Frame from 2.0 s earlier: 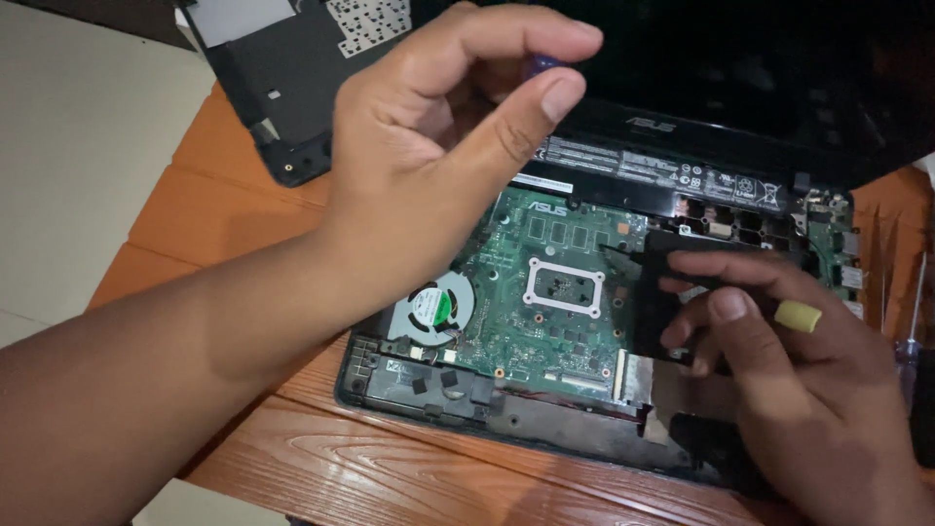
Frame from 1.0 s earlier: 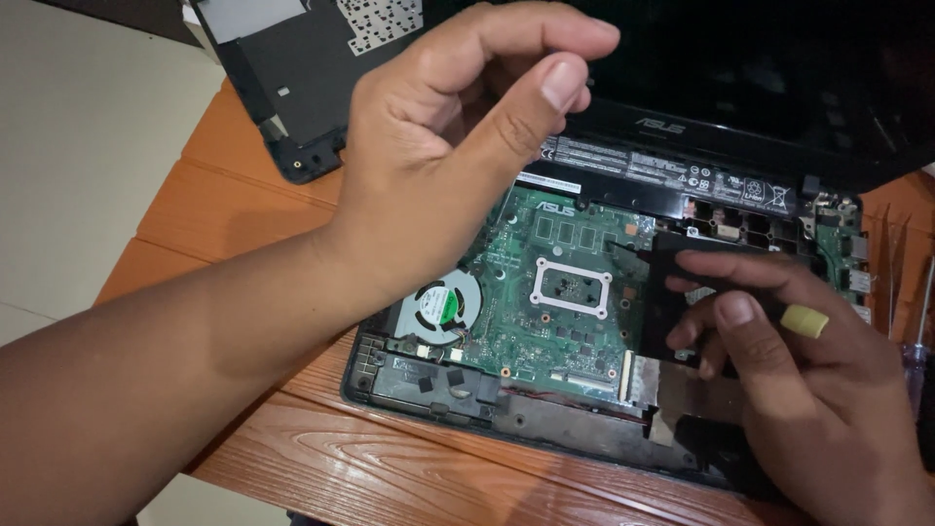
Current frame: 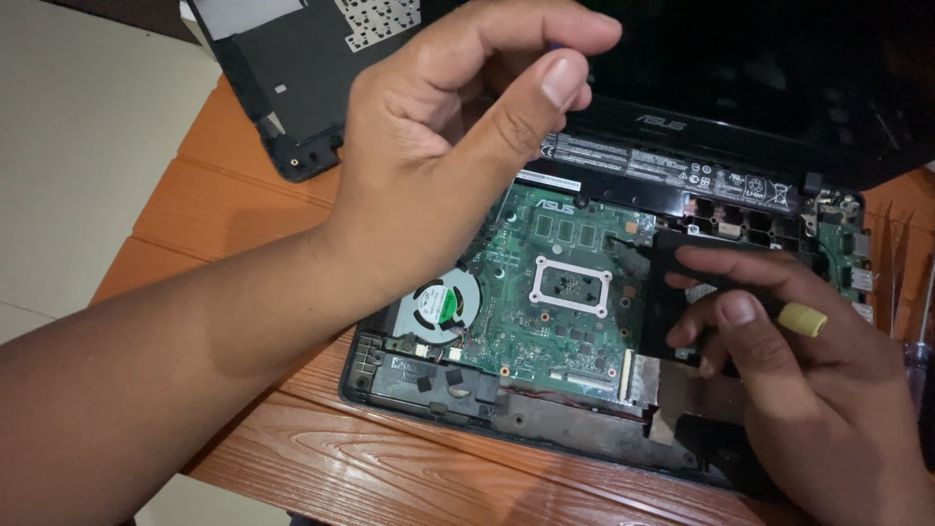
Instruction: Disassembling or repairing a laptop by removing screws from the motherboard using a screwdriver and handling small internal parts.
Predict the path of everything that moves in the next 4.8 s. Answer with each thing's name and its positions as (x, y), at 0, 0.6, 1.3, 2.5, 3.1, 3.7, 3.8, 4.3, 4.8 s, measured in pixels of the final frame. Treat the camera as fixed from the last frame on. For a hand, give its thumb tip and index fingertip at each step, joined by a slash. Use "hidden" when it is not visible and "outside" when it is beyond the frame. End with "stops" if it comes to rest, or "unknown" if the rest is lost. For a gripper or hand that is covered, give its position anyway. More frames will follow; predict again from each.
clear purple-handled screwdriver: (555, 48) (561, 48) (528, 143) (556, 139) (561, 143) (554, 127) (558, 128) (587, 122) (523, 118)
black screwdriver with yellow cap: (716, 282) (715, 282) (715, 283) (715, 285) (715, 285) (713, 282) (716, 278) (742, 277) (757, 289)
left hand: (567, 74)/(595, 35) (559, 71)/(594, 35) (528, 87)/(595, 36) (550, 96)/(598, 42) (554, 92)/(598, 34) (560, 89)/(582, 11) (562, 93)/(587, 18) (599, 138)/(626, 53) (516, 46)/outside
right hand: (725, 288)/(685, 261) (724, 291)/(685, 261) (723, 290)/(684, 262) (724, 295)/(683, 264) (726, 297)/(686, 264) (728, 294)/(688, 261) (735, 292)/(692, 259) (767, 299)/(726, 253) (781, 293)/(730, 269)

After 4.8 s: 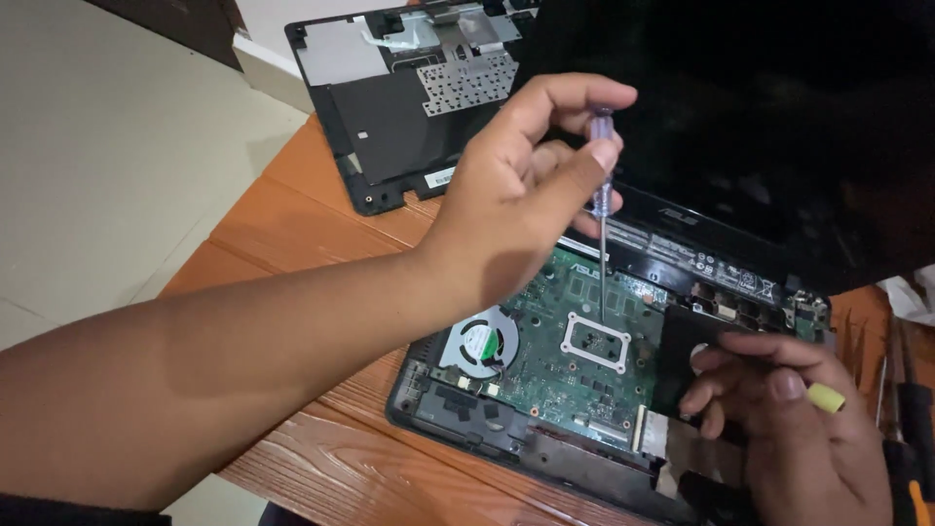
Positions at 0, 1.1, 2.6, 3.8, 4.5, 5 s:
clear purple-handled screwdriver: (602, 202) (578, 201) (585, 223) (603, 245) (583, 264) (581, 268)
black screwdriver with yellow cap: (757, 365) (740, 361) (727, 382) stops
left hand: (610, 151)/(625, 101) (577, 129)/(599, 105) (587, 137)/(601, 134) (634, 182)/(642, 165) (647, 199)/(652, 187) (649, 203)/(653, 193)
right hand: (779, 371)/(733, 346) (772, 352)/(717, 346) (747, 371)/(717, 373) (748, 371)/(721, 369) (753, 372)/(722, 370) (757, 363)/(727, 371)

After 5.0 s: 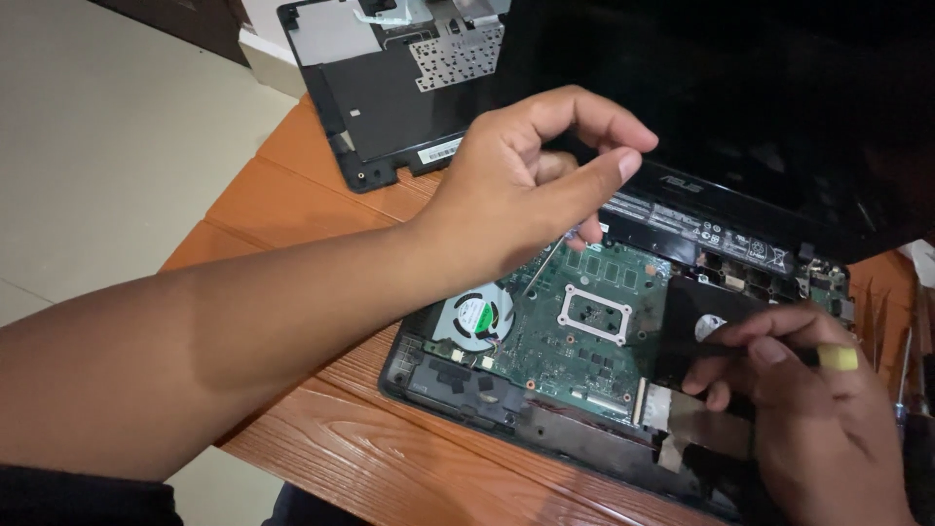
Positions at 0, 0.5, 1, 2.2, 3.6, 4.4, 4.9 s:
clear purple-handled screwdriver: (567, 234) (564, 238) (575, 226) (593, 178) (634, 175) (636, 185) (634, 187)
black screwdriver with yellow cap: (733, 351) (731, 351) (731, 351) (751, 317) stops
left hand: (634, 161)/(639, 151) (629, 165)/(636, 153) (629, 161)/(635, 143) (601, 129)/(634, 75) (656, 184)/(681, 181) (654, 187)/(688, 190) (663, 195)/(691, 190)
right hand: (761, 334)/(730, 343) (756, 337)/(732, 338) (753, 342)/(730, 342) (765, 338)/(735, 305) (762, 333)/(723, 289) stops

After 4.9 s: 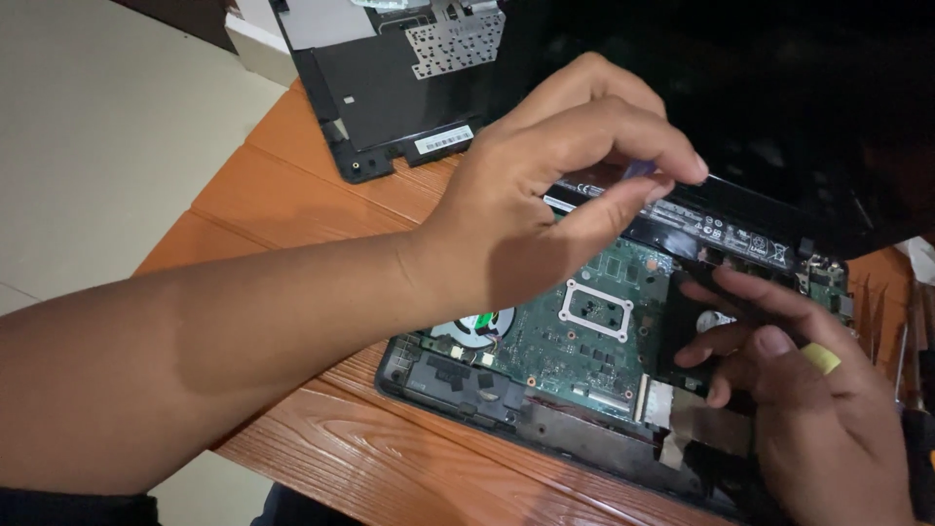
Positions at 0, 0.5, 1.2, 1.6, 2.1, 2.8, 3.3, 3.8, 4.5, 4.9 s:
clear purple-handled screwdriver: (637, 172) (635, 177) (611, 192) (608, 198) (601, 204) (608, 208) (608, 209) (609, 206) (610, 220) (610, 224)
black screwdriver with yellow cap: (748, 310) (746, 312) (729, 335) (726, 336) (728, 335) (730, 333) (732, 335) (730, 336) (721, 343) (733, 377)
left hand: (667, 182)/(697, 175) (671, 187)/(697, 183) (632, 132)/(661, 108) (636, 144)/(663, 124) (639, 141)/(674, 115) (648, 152)/(688, 130) (646, 152)/(688, 130) (644, 155)/(684, 134) (650, 163)/(686, 147) (654, 169)/(687, 147)
right hand: (757, 317)/(720, 282) (756, 319)/(719, 283) (773, 314)/(712, 322) (773, 326)/(707, 323) (777, 327)/(714, 324) (781, 327)/(722, 324) (782, 329)/(720, 324) (775, 326)/(716, 327) (749, 337)/(706, 333) (758, 359)/(726, 361)

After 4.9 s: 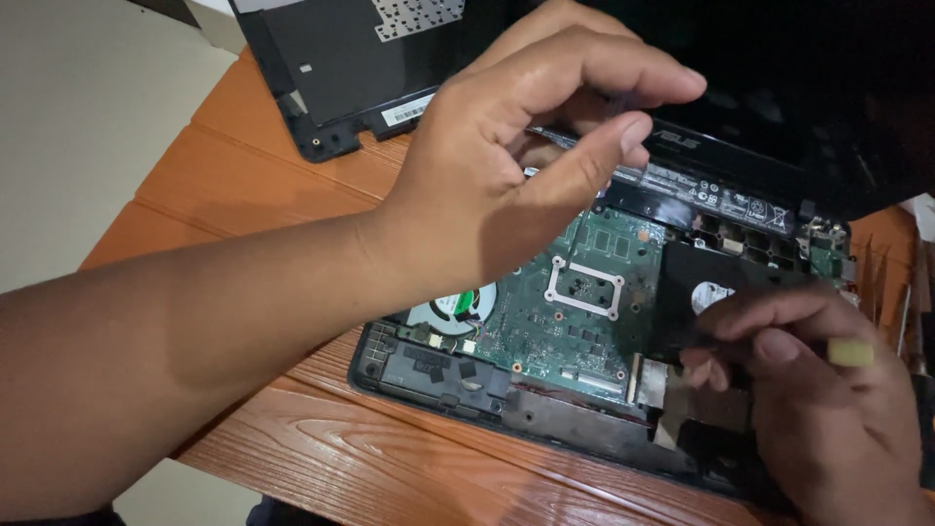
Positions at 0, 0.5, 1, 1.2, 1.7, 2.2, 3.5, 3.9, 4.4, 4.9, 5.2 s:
clear purple-handled screwdriver: (598, 190) (599, 191) (587, 178) (584, 177) (577, 176) hidden (556, 131) (531, 157) (526, 180) (523, 173) (519, 159)
black screwdriver with yellow cap: (733, 348) (716, 356) (715, 354) (718, 353) (719, 353) (726, 342) (731, 337) (735, 380) (698, 368) stops
left hand: (646, 122)/(685, 94) (644, 125)/(685, 91) (622, 98)/(669, 68) (620, 95)/(669, 68) (611, 84)/(669, 59) (611, 84)/(668, 59) (553, 19)/outside (573, 38)/outside (611, 68)/(679, 63) (598, 60)/(664, 51) (552, 65)/(644, 32)
right hand: (761, 328)/(726, 331) (754, 334)/(724, 343) (750, 331)/(725, 343) (751, 332)/(721, 340) (753, 327)/(725, 338) (763, 325)/(718, 326) (765, 336)/(727, 325) (736, 385)/(694, 368) (685, 370)/(649, 342) (676, 383)/(643, 340) (676, 379)/(642, 344)

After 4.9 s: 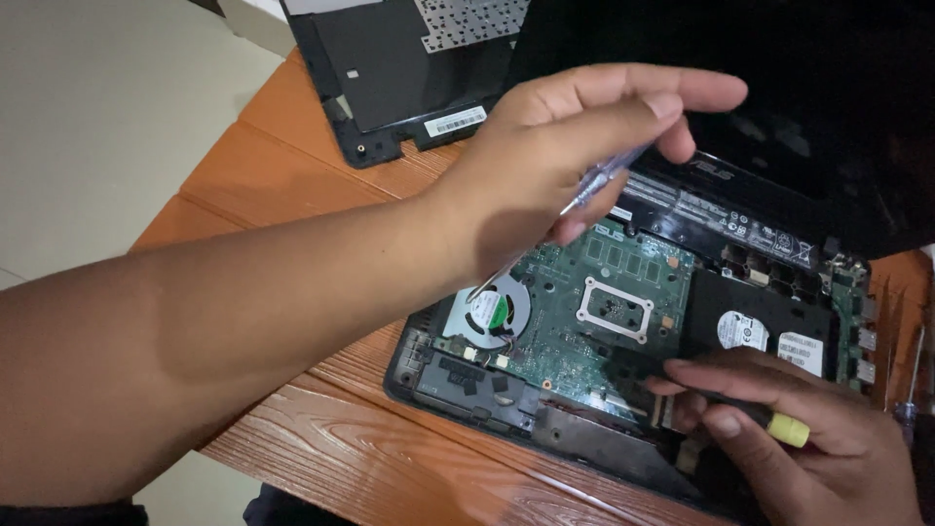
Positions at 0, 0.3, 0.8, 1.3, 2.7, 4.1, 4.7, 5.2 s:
clear purple-handled screwdriver: (576, 199) (572, 185) (569, 181) (495, 69) (641, 236) (618, 264) (624, 272) (625, 273)
black screwdriver with yellow cap: (719, 397) (719, 399) (743, 376) (722, 372) (748, 368) (719, 378) (708, 382) (720, 385)
left hand: (666, 101)/(726, 95) (617, 100)/(706, 74) (592, 109)/(697, 71) outside/(547, 5) (687, 181)/(762, 189) (686, 208)/(765, 219) (698, 213)/(775, 215) (695, 212)/(775, 209)
right hand: (703, 410)/(671, 365) (704, 406)/(669, 369) (770, 376)/(735, 372) (770, 361)/(738, 373) (805, 364)/(751, 356) (746, 383)/(706, 359) (725, 388)/(685, 365) (740, 386)/(696, 365)

